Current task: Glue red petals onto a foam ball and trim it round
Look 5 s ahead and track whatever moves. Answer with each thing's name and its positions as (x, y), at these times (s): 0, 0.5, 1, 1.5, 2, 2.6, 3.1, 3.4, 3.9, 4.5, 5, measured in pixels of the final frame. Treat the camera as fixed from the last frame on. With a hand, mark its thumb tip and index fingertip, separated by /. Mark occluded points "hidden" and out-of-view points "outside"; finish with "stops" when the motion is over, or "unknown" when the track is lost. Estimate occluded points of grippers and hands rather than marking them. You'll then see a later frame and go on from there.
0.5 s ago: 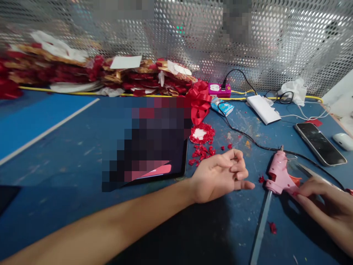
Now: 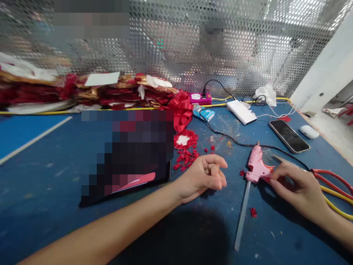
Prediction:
small red fabric petal: (269, 179) (271, 184) (269, 209) (258, 212) (225, 171) (226, 170) (224, 167) (225, 169) (225, 171) stops
left hand: (223, 186)/(226, 166) (234, 180)/(233, 170) (239, 194)/(235, 163) (236, 192)/(228, 170) (232, 173)/(228, 168) (229, 174)/(224, 174) (226, 171)/(223, 176) (224, 172)/(222, 177) (222, 173)/(223, 178) (219, 172)/(221, 178) (223, 176)/(223, 178)
right hand: (271, 179)/(271, 184) (276, 185)/(276, 191) (276, 209)/(276, 218) (261, 211)/(260, 217) (226, 174)/(228, 171) (226, 171)/(228, 171) (226, 172)/(225, 169) (224, 172)/(226, 174) (223, 174)/(226, 175) (221, 177)/(225, 180) (224, 175)/(228, 177)

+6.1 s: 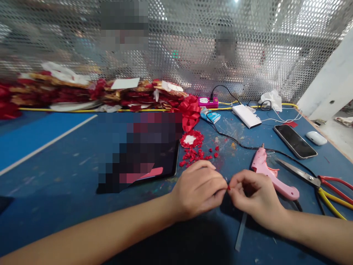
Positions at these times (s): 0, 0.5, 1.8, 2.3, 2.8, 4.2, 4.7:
small red fabric petal: (228, 188) hidden (220, 189) (218, 182) (219, 190) (219, 196) (219, 194)
left hand: (223, 184)/(225, 191) (207, 221)/(217, 225) (209, 174)/(220, 176) (215, 179)/(212, 186) (215, 191)/(209, 199) stops
right hand: (227, 193)/(228, 194) (219, 221)/(223, 235) (221, 190)/(217, 195) (218, 196)/(212, 190) (220, 194)/(215, 201) (225, 198)/(224, 208) (219, 198)/(215, 201)

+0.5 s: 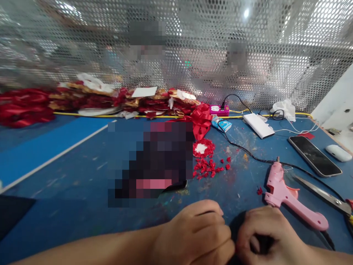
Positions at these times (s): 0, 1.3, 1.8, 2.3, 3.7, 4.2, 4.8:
small red fabric petal: hidden (239, 209) (234, 199) (234, 208) (236, 216) stops
left hand: (225, 248)/(235, 255) (224, 189)/(236, 192) (230, 196)/(228, 203) (230, 210)/(224, 218) (229, 215)/(224, 222) stops
right hand: (236, 248)/outside (239, 210)/(234, 216) (234, 216)/(227, 208) (237, 214)/(230, 221) (243, 220)/(241, 232) (236, 219)/(230, 222) (241, 217)/(238, 226)

